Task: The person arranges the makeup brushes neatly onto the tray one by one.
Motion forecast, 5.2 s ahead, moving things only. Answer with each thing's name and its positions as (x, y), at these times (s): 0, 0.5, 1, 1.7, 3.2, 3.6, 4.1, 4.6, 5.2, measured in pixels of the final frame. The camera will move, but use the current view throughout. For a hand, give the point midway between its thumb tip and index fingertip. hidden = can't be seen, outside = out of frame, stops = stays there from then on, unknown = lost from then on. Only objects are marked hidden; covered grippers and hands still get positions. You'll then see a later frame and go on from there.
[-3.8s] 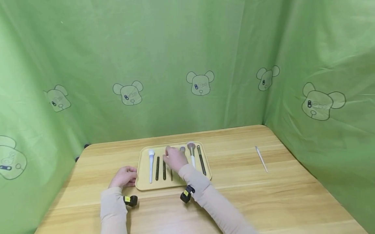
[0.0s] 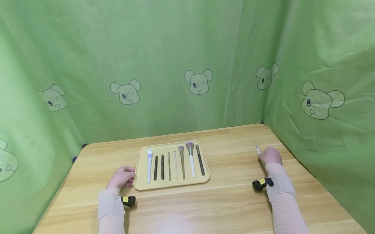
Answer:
thin white makeup brush: (261, 158) (262, 158) (258, 156) (250, 152) (197, 151) (183, 154) (167, 160) (152, 161) (144, 165)
right hand: (269, 158) (268, 158) (264, 156) (256, 151) (206, 151) (191, 154) (175, 159) (162, 159) (152, 162)

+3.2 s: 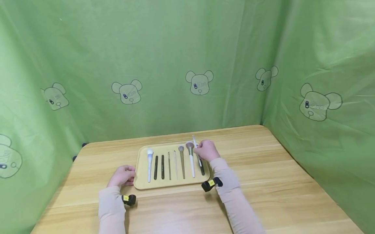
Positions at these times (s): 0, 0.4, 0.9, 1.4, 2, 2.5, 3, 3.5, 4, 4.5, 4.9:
thin white makeup brush: (197, 151) (183, 153) (167, 159) (153, 160) (145, 164) (142, 167) (141, 169) stops
right hand: (206, 151) (191, 153) (176, 158) (162, 159) (152, 161) stops

